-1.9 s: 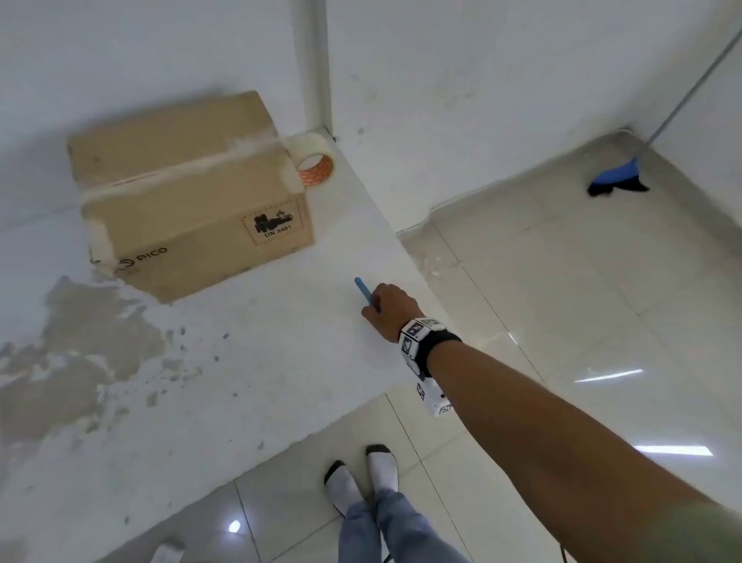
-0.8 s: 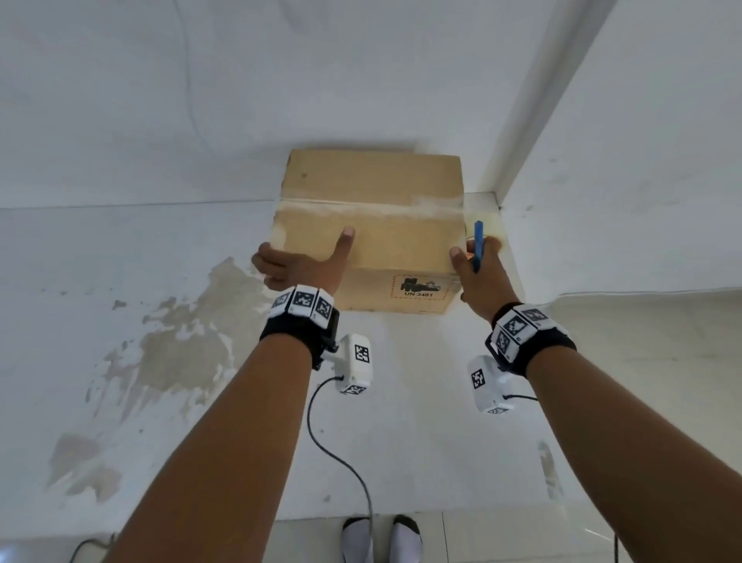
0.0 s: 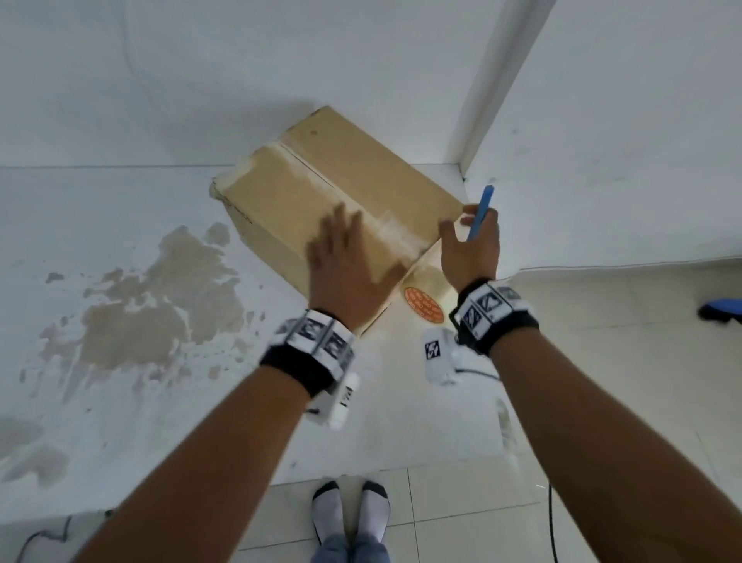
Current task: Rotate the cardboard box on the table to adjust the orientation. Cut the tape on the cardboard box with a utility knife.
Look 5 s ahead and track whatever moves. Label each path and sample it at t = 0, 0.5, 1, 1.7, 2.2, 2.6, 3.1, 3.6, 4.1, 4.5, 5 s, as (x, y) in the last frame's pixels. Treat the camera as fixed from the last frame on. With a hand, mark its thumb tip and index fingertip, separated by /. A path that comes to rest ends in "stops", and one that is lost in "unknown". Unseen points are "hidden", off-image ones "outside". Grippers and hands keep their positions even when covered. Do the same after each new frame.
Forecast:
brown cardboard box: (334, 209) (347, 224) (349, 229) stops
blue utility knife: (480, 214) (463, 261) (459, 291) (383, 334) (399, 332) (409, 335) (396, 324) (404, 318) (386, 336) (372, 340) (449, 354)
roll of clear tape with orange core: (429, 295) (393, 332) (362, 346) (361, 351) (361, 351) (370, 353) (371, 356) (371, 359) (368, 367) (364, 376) (353, 380)
left hand: (404, 257)/(352, 210) (346, 317)/(351, 241) (303, 318)/(336, 240) (305, 320)/(335, 240) (325, 316)/(307, 291) (359, 311)/(364, 355) (356, 323)/(389, 355) (355, 324)/(386, 355) (349, 338)/(380, 360) (344, 346)/(375, 368) (335, 339)/(369, 382)
right hand: (445, 216)/(462, 210) (422, 255)/(456, 247) (453, 308)/(442, 289) (386, 351)/(372, 351) (405, 337)/(398, 337) (398, 324)/(394, 314) (388, 312)/(384, 306) (397, 308)/(393, 304) (381, 328)/(385, 340) (383, 343)/(361, 311) (456, 351)/(438, 344)

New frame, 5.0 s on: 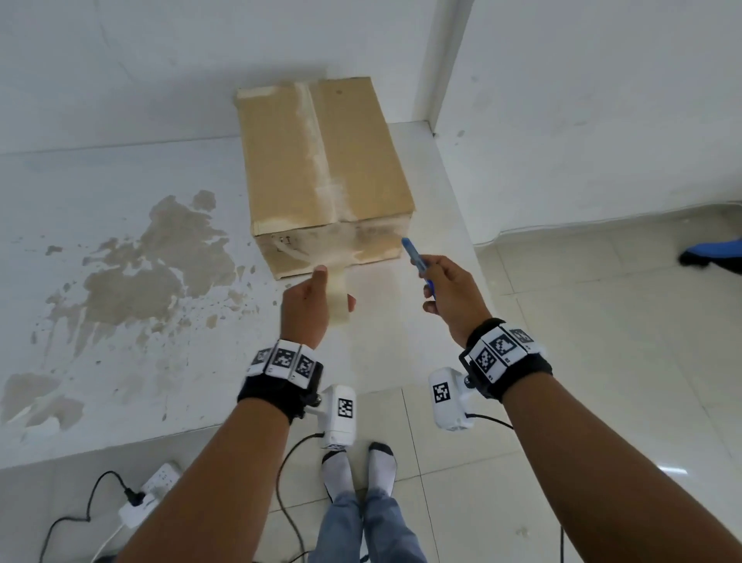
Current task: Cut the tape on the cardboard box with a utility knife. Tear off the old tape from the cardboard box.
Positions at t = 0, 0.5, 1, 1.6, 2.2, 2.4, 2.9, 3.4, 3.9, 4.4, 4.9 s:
blue utility knife: (420, 266) (452, 321) (443, 329) stops
left hand: (318, 268)/(351, 301) (320, 267)/(320, 290) (324, 267)/(323, 297) (316, 276)/(349, 314) (316, 275)/(348, 308) (316, 275)/(349, 307) (318, 272)/(351, 305) stops
right hand: (428, 269)/(412, 265) (452, 317)/(452, 312) (442, 280)/(443, 284) (353, 224)/(347, 223) (347, 233)/(345, 220) (345, 234)/(345, 220) (339, 234)/(344, 222) (334, 234)/(344, 220) (333, 232)/(344, 221) (328, 234)/(343, 221) (329, 238)/(344, 220)

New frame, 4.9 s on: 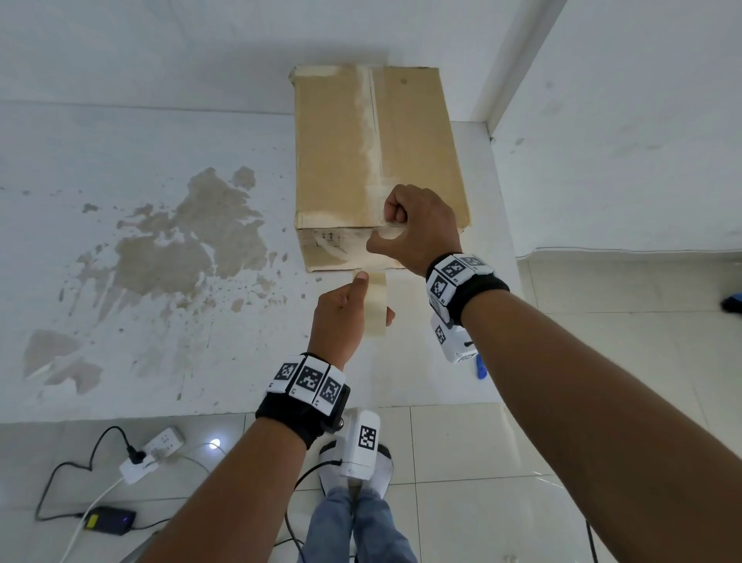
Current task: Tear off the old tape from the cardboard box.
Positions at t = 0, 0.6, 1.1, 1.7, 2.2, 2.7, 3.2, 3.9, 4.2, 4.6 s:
right hand: (374, 240)/(393, 224) (387, 244)/(392, 222) (370, 252)/(394, 223) (370, 234)/(392, 223) (360, 242)/(394, 219) (388, 247)/(393, 217) (387, 249)/(397, 221) (375, 238)/(392, 221) (357, 231)/(388, 218) (392, 241)/(392, 215)

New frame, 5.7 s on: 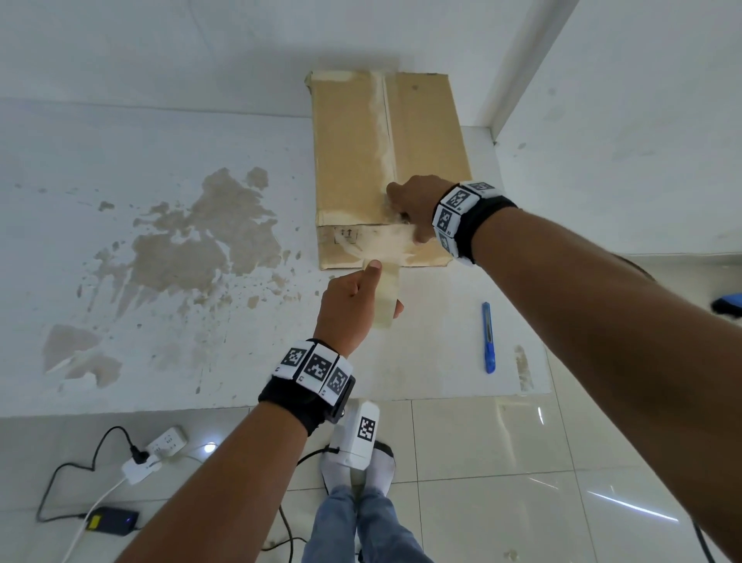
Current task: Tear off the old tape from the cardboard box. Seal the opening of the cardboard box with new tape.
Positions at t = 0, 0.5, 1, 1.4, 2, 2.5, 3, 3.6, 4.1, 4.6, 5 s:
roll of clear tape with orange core: (385, 295) (388, 285) (400, 232) (406, 216) (377, 240) (378, 236) (385, 215) (376, 216) (374, 211) (369, 210) (365, 202)
left hand: (373, 261)/(393, 303) (380, 250)/(393, 291) (386, 184)/(398, 246) (404, 162)/(420, 221) (378, 207)/(388, 234) (385, 206)/(386, 235) (391, 184)/(393, 213) (383, 183)/(381, 216) (381, 181)/(382, 210) (379, 175)/(381, 209) (369, 173)/(369, 200)
right hand: (417, 228)/(409, 201) (411, 235)/(407, 212) (438, 145)/(417, 172) (421, 159)/(412, 168) (397, 178)/(402, 185) (414, 159)/(417, 173) (417, 132)/(411, 155) (404, 133)/(397, 153) (400, 129)/(396, 150) (380, 169)/(380, 142) (361, 173)/(395, 142)

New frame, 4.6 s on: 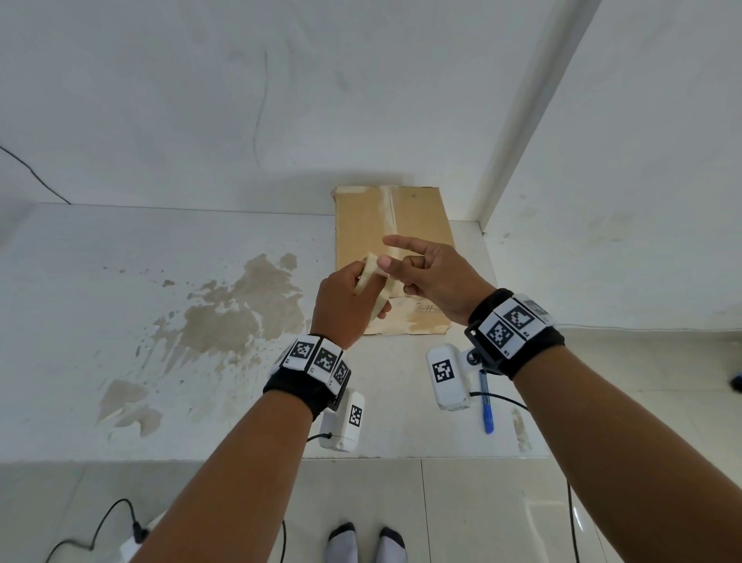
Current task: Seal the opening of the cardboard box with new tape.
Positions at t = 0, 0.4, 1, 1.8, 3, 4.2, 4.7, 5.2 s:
roll of clear tape with orange core: (376, 286) (373, 281) (368, 276) (375, 293) (386, 285) (394, 249) (475, 290) hidden
left hand: (382, 262)/(384, 285) (375, 261)/(376, 279) (364, 254)/(372, 274) (384, 266)/(386, 290) (389, 271)/(392, 295) (361, 254)/(381, 269) (402, 316)/(411, 337) unknown
right hand: (382, 259)/(383, 240) (370, 261)/(394, 240) (365, 255)/(405, 246) (384, 245)/(385, 253) (392, 234)/(398, 243) (412, 278)/(401, 284) (476, 307)/(477, 302) unknown

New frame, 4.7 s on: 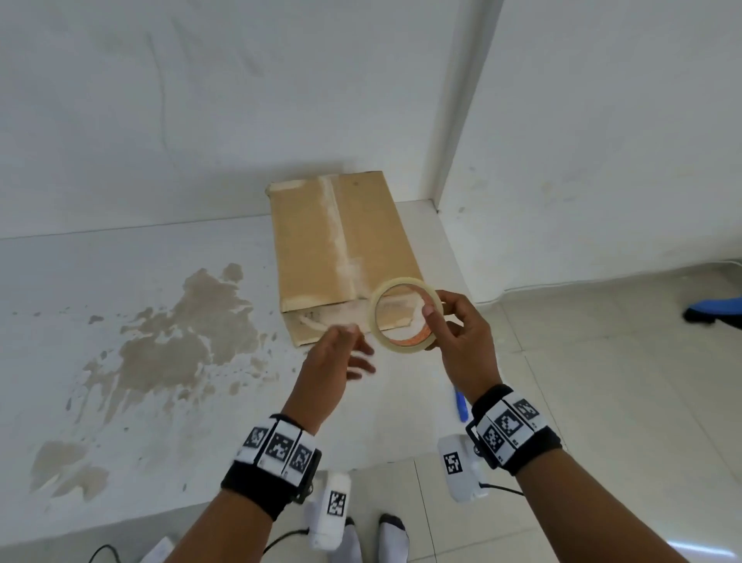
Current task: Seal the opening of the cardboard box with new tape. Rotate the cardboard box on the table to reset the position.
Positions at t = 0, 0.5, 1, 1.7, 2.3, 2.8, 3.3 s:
brown cardboard box: (345, 255) (345, 255) (345, 255) (337, 245) (333, 248) (340, 236) (343, 232)
roll of clear tape with orange core: (406, 315) hidden hidden (427, 277) stops

